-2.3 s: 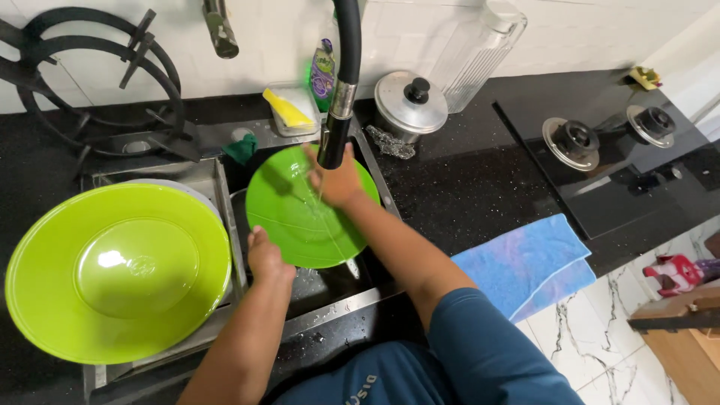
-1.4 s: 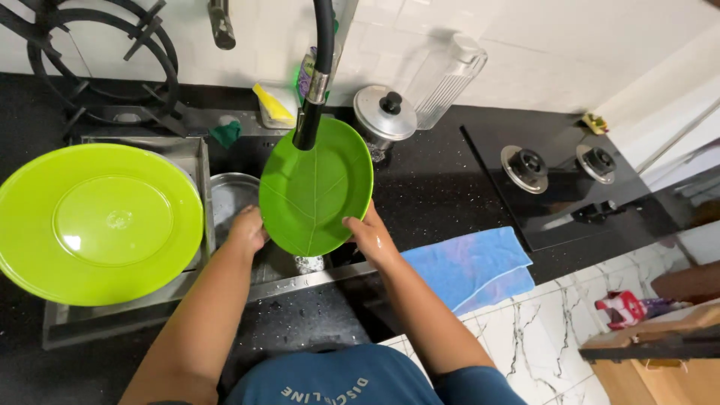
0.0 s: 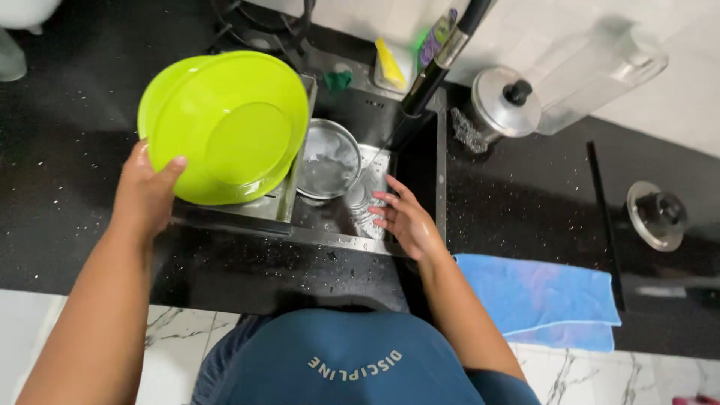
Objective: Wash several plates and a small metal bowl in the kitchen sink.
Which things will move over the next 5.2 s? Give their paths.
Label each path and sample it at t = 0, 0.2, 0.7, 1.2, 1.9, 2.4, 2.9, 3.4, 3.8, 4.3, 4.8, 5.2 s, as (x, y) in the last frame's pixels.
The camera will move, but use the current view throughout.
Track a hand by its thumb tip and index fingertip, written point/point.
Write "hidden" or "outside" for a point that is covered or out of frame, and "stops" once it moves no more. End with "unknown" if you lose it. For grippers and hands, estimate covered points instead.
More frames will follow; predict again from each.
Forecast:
green plastic plate: (229, 129) (220, 133) (213, 131) (206, 119) stops
small grey bowl: (324, 159) (324, 159) (331, 149) (328, 148) (341, 128) (351, 145) (371, 142) (367, 131) (368, 123) (365, 119) (365, 125) (368, 129)
yellow sponge: (389, 64) (389, 64) (389, 64) (389, 64) (389, 64) (389, 64) (389, 64) (389, 64) (389, 54) (410, 38) (343, 163) (352, 162)
left hand: (185, 159)/(177, 132) (177, 156)/(164, 137) (178, 160)/(129, 123) (360, 71)/(361, 12) (369, 50)/outside (343, 161)/(330, 125) (352, 142)/(330, 143) (347, 159)/(336, 146) (349, 158)/(336, 145) (346, 152)/(334, 135) (332, 128)/(330, 116) (331, 129)/(332, 122)
right hand: (393, 197)/(388, 177) (384, 191)/(379, 177) (351, 187)/(349, 172) (332, 193)/(330, 193) (336, 179)/(334, 173) (367, 161)/(362, 151) (377, 178)/(374, 169) (396, 81)/(400, 61) (385, 64)/(390, 44) (416, 42)/(415, 31) (354, 180)/(345, 166) (361, 169)/(356, 162)

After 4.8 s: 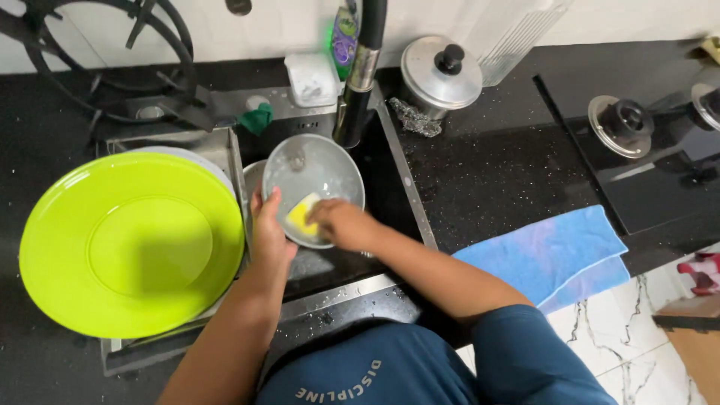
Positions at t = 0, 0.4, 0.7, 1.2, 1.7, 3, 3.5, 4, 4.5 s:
small grey bowl: (313, 189) (316, 189) (323, 202) (327, 202) (329, 200) (320, 193) (316, 184) (312, 186) (312, 190)
yellow sponge: (304, 214) (312, 206) (294, 175) (294, 170) (301, 166) (320, 205) (317, 213) (322, 198) (326, 187)
left hand: (276, 193)/(268, 176) (275, 194)/(273, 181) (283, 197)/(276, 180) (284, 195)/(283, 185) (290, 195)/(287, 182) (285, 196)/(275, 174) (287, 194)/(267, 171) stops
right hand: (325, 234)/(308, 225) (326, 216)/(318, 211) (308, 194)/(299, 183) (313, 186)/(300, 177) (319, 182)/(305, 171) (328, 225)/(321, 214) (330, 234)/(314, 207) (320, 229)/(312, 210) (325, 223)/(315, 203)

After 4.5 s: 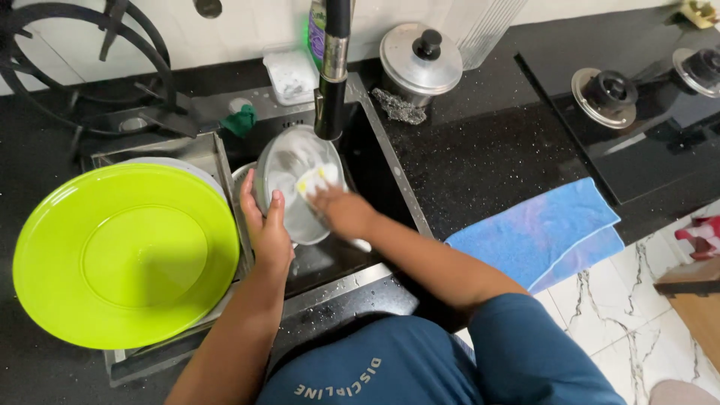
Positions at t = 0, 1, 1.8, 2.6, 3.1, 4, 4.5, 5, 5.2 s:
small grey bowl: (300, 183) (313, 175) (309, 171) (301, 176) (307, 175) (317, 180) (325, 189) (317, 186) (328, 191)
yellow sponge: (316, 181) (300, 222) (332, 227) (320, 206) (341, 216) (292, 213) (298, 222) (329, 201) (294, 203)
left hand: (277, 193)/(253, 171) (264, 192)/(264, 177) (270, 191)/(283, 179) (267, 197)/(277, 180) (265, 193)/(279, 177) (277, 195)/(269, 183) (284, 195)/(272, 179) (287, 193)/(269, 183) (287, 193)/(277, 181)
right hand: (318, 217)/(306, 197) (309, 248)/(285, 218) (340, 228)/(314, 218) (334, 243)/(312, 221) (352, 230)/(330, 221) (305, 220)/(285, 209) (304, 228)/(282, 200) (335, 216)/(327, 192) (299, 220)/(287, 188)

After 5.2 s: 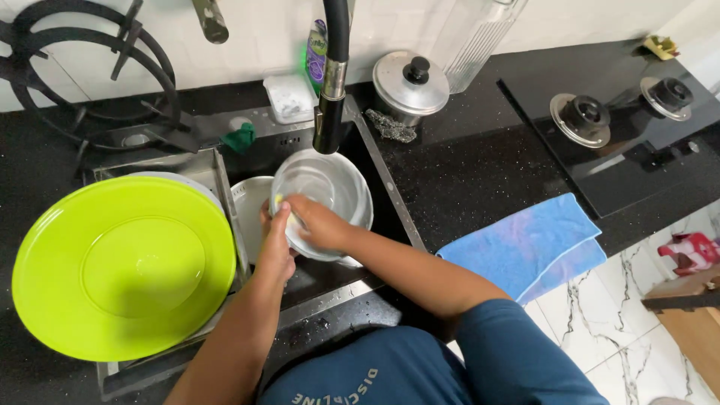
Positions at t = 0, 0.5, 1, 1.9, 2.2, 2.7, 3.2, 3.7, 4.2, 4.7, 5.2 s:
small grey bowl: (322, 204) (309, 195) (327, 214) (328, 225) (331, 226) (329, 225) (322, 214) (316, 211) (320, 227) (310, 202) (301, 193)
yellow sponge: (288, 216) (302, 246) (337, 172) (315, 186) (309, 209) (334, 176) (336, 170) (336, 167) (309, 200) (336, 198) (352, 194)
left hand: (282, 206)/(272, 195) (274, 205)/(257, 193) (292, 217)/(272, 197) (303, 232)/(289, 198) (312, 230)/(290, 201) (310, 228)/(284, 195) (304, 229)/(278, 191) (300, 230)/(279, 190) (308, 228)/(285, 191) (302, 228)/(269, 192) (285, 215)/(255, 187)
right hand: (293, 232)/(282, 201) (301, 242)/(294, 230) (345, 172)/(340, 163) (314, 179)/(306, 178) (310, 196)/(304, 189) (339, 161)/(327, 164) (324, 172)/(330, 152) (332, 168)/(330, 155) (309, 189)/(303, 185) (321, 200)/(328, 195) (343, 206)/(366, 180)

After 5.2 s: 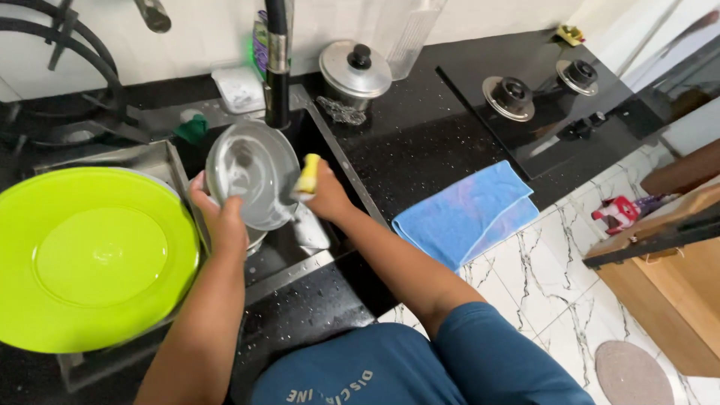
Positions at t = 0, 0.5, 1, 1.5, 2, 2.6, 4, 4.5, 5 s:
small grey bowl: (253, 175) (274, 177) (281, 186) (275, 207) (283, 203) (276, 206) (277, 195) (277, 201) (257, 183)
yellow sponge: (307, 177) (275, 177) (258, 212) (289, 205) (306, 148) (272, 169) (274, 172) (265, 177) (303, 154)
left hand: (238, 197)/(204, 171) (241, 186)/(226, 172) (245, 187)/(237, 180) (248, 189)/(225, 192) (269, 192)/(264, 201) (248, 187)/(251, 191) (242, 186)/(252, 191) (244, 188)/(255, 190) (205, 199)/(215, 189)
right hand: (299, 190)/(320, 163) (289, 198)/(275, 160) (262, 203)/(244, 194) (294, 233)/(276, 208) (295, 167)/(306, 147) (288, 172)/(277, 156) (282, 173)/(277, 150) (274, 181)/(261, 158) (300, 159)/(299, 142)

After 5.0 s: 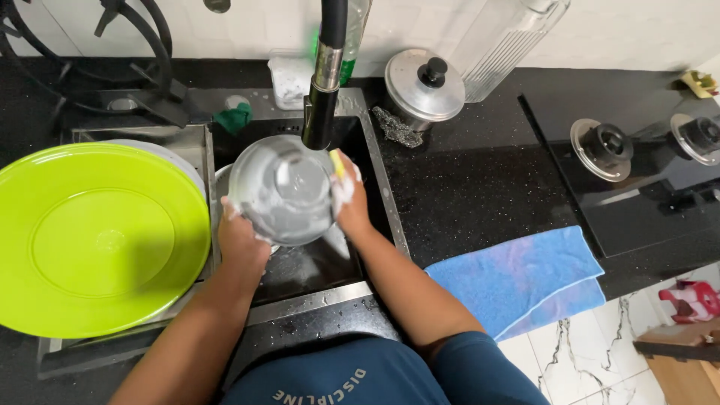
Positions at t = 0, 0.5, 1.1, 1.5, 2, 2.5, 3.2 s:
small grey bowl: (285, 190) (297, 212) (288, 213) (289, 212) (294, 214) (299, 215) (301, 210)
yellow sponge: (339, 169) (330, 186) (313, 183) (278, 212) (278, 212) (283, 198) (284, 198)
left hand: (230, 198)/(243, 187) (263, 194)/(281, 193) (255, 192)/(275, 188) (247, 197)/(262, 200) (265, 197)/(284, 197) (266, 200)/(277, 192) (261, 199)/(275, 194)
right hand: (334, 174)/(336, 155) (323, 182)/(317, 160) (314, 192)/(310, 171) (288, 217)/(275, 197) (288, 223)/(279, 205) (286, 232)/(271, 207) (284, 228)/(270, 212)

